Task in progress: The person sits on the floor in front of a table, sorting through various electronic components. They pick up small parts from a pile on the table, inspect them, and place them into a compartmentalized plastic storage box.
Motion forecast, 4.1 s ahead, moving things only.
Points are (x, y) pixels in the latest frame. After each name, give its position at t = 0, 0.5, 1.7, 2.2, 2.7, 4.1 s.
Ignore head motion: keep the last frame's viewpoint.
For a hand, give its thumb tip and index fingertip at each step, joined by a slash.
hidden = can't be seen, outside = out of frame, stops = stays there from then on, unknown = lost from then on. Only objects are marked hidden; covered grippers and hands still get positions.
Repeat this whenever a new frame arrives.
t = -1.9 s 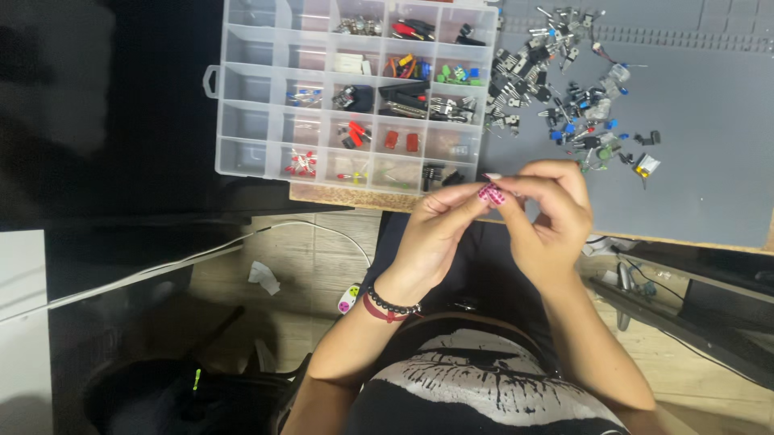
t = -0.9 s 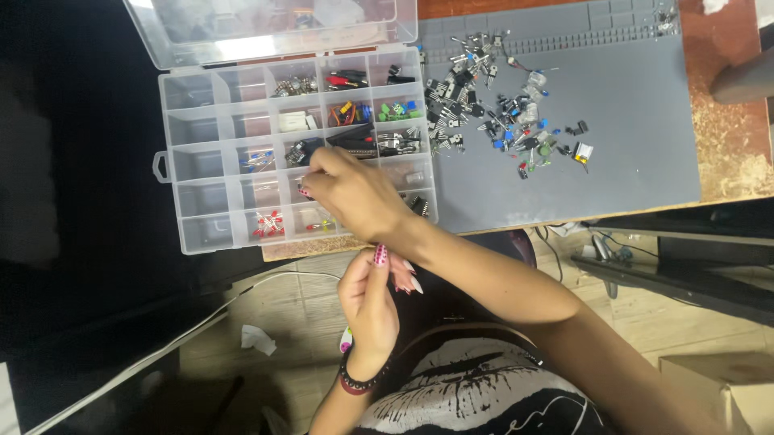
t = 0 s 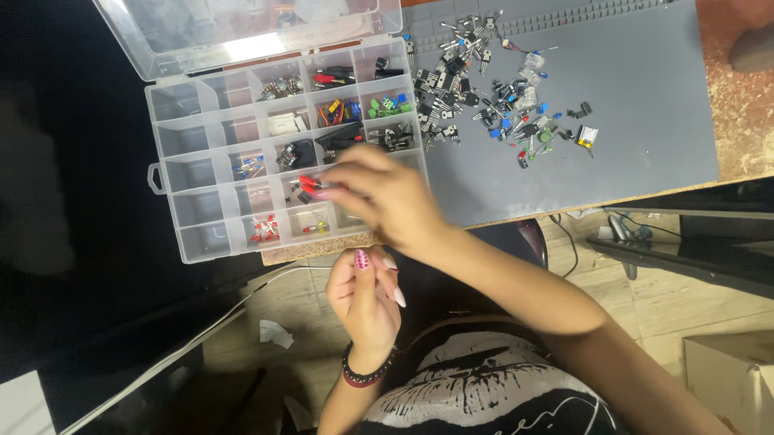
small clear LED with thin leads: hidden hidden hidden hidden (466, 147) (465, 165)
left hand: (359, 254)/(391, 266) (418, 214)/(438, 224) (433, 199)/(452, 211) (431, 202)/(450, 215) (426, 180)/(425, 160) (457, 156)/(459, 152)
right hand: (324, 192)/(321, 182) (449, 158)/(461, 146) (445, 155)/(456, 151) (433, 163)/(440, 158) (475, 156)/(476, 157) (469, 170)/(467, 168)

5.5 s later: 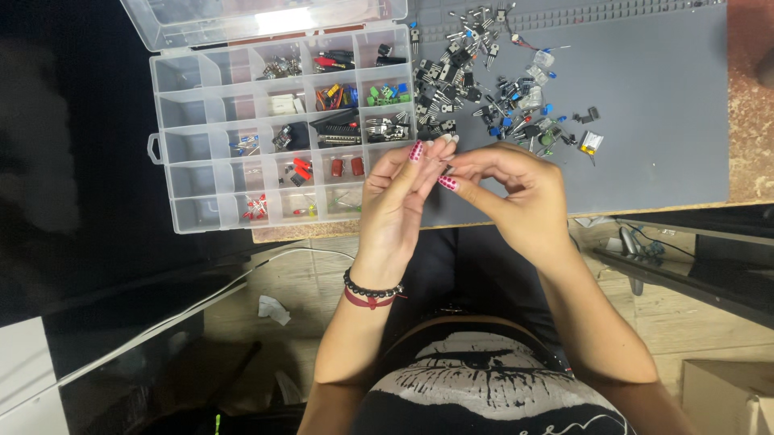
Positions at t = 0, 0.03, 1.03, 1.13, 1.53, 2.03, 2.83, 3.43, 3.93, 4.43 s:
small clear LED with thin leads: (444, 164) (444, 164) (450, 183) (452, 183) (452, 181) (463, 183) (449, 174) (461, 185) (433, 166) (457, 177)
left hand: (419, 153)/(427, 146) (419, 153)/(427, 146) (446, 171)/(454, 163) (452, 172)/(460, 166) (444, 172)/(460, 166) (453, 176)/(465, 171) (454, 179)/(464, 171) (458, 183)/(465, 179) (442, 176)/(455, 164) (445, 181)/(467, 167)
right hand: (447, 182)/(448, 158) (448, 182)/(450, 159) (453, 192)/(453, 180) (456, 190)/(454, 182) (466, 188)/(455, 191) (473, 186)/(467, 190) (460, 193)/(467, 189) (460, 188)/(466, 185) (469, 189)/(471, 183) (477, 178)/(461, 182)

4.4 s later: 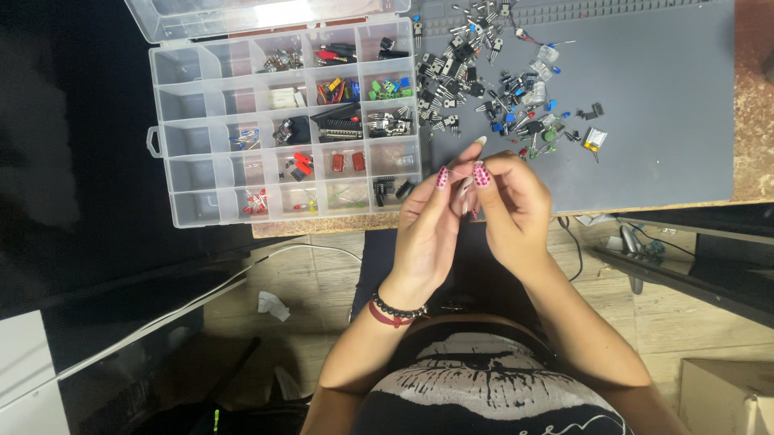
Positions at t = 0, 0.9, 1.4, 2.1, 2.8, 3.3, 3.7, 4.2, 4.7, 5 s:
small clear LED with thin leads: (461, 173) (462, 180) (458, 178) (458, 181) (458, 185) (456, 198) (458, 203) (457, 197) stops
left hand: (449, 177)/(471, 163) (453, 186)/(472, 198) (445, 180)/(466, 200) (435, 186)/(460, 190) (442, 186)/(455, 185) (396, 179)/(452, 162) (465, 221)/(476, 183) (462, 220)/(466, 182) (450, 222)/(446, 187) (445, 222)/(440, 191)
right hand: (482, 174)/(465, 178) (474, 183)/(462, 192) (475, 181)/(460, 196) (479, 177)/(465, 196) (475, 184)/(464, 179) (476, 189)/(469, 192) (469, 199)/(454, 189) (468, 204)/(454, 200) (468, 201)/(456, 209) (466, 201)/(456, 207)

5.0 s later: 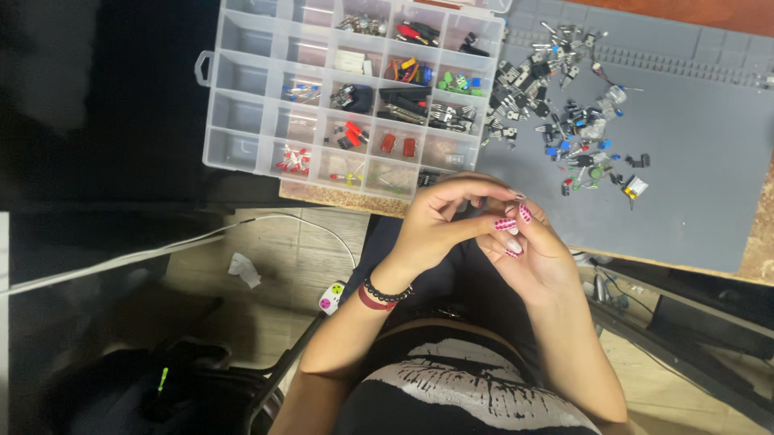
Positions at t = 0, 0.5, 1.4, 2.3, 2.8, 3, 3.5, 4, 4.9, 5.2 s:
small clear LED with thin leads: (520, 205) (508, 203) (512, 185) (503, 200) (507, 217) (504, 216) (501, 209) (490, 184) (522, 197) (518, 193)
left hand: (508, 226)/(511, 194) (498, 235)/(503, 190) (492, 207)/(482, 161) (497, 192)/(510, 174) (509, 212)/(519, 208) (503, 202)/(512, 202) (499, 196)/(509, 194) (483, 173)/(492, 174) (518, 191)/(523, 191) (508, 188)/(519, 188)
right hand: (518, 212)/(508, 215) (507, 206)/(495, 213) (510, 197)/(497, 189) (513, 195)/(509, 205) (497, 224)/(492, 227) (490, 231)/(489, 231) (499, 218)/(493, 228) (519, 208)/(513, 197) (533, 206)/(511, 210) (540, 199)/(520, 212)

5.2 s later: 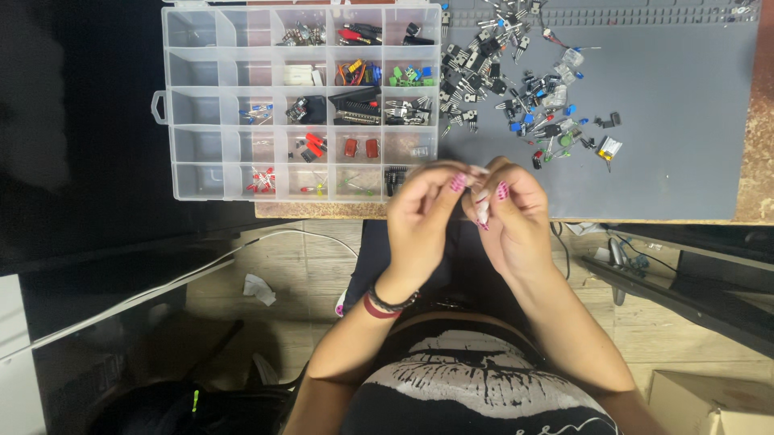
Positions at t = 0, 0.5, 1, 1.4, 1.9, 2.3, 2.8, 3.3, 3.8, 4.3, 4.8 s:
small clear LED with thin leads: (472, 179) (475, 183) (483, 176) (492, 170) (501, 172) (492, 184) (494, 184) (499, 187) (521, 176) (488, 177) (365, 173)
left hand: (459, 176)/(469, 175) (471, 187)/(474, 176) (466, 191)/(465, 185) (477, 187)/(479, 185) (464, 189)/(480, 176) (482, 199)/(492, 197) (493, 212)/(486, 183) (493, 195)/(493, 190) (509, 196)/(511, 169) (483, 187)/(481, 172) (357, 176)/(352, 164)
right hand: (496, 181)/(480, 197) (500, 179)/(475, 192) (479, 189)/(472, 191) (491, 178)/(481, 188) (504, 182)/(490, 197) (502, 186)/(487, 203) (498, 189)/(486, 203) (512, 191)/(503, 199) (522, 182)/(514, 193) (486, 184)/(489, 189) (503, 195)/(507, 201)

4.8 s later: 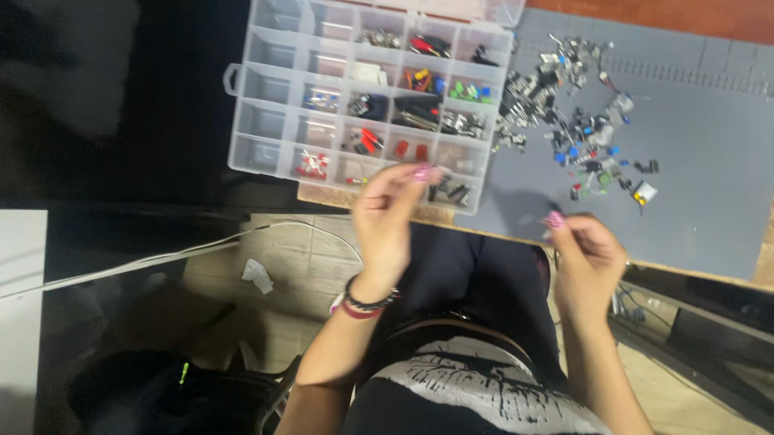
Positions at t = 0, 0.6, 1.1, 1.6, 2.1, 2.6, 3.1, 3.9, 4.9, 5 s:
small silver battery with yellow tape: (645, 193) (645, 193) (645, 193) (645, 193) (585, 179) (526, 166) (496, 177) hidden (503, 190) (502, 184)
small clear LED with thin leads: (433, 173) (309, 132) hidden hidden hidden hidden hidden hidden hidden hidden
left hand: (425, 174)/(422, 162) (306, 147)/(309, 140) (331, 150)/(325, 147) (419, 152)/(411, 140) (530, 158)/(532, 153) (560, 173)/(553, 163) (515, 155)/(512, 185) (509, 167)/(519, 182) (524, 173)/(525, 168) (518, 170)/(519, 167)
right hand: (549, 218)/(552, 225) (554, 189)/(552, 202) (551, 193)/(555, 198) (640, 197)/(678, 188) (653, 178)/(657, 188) (588, 157)/(567, 177) (542, 167)/(519, 189) (541, 177)/(550, 176) (513, 198)/(545, 180) (518, 192)/(533, 177)

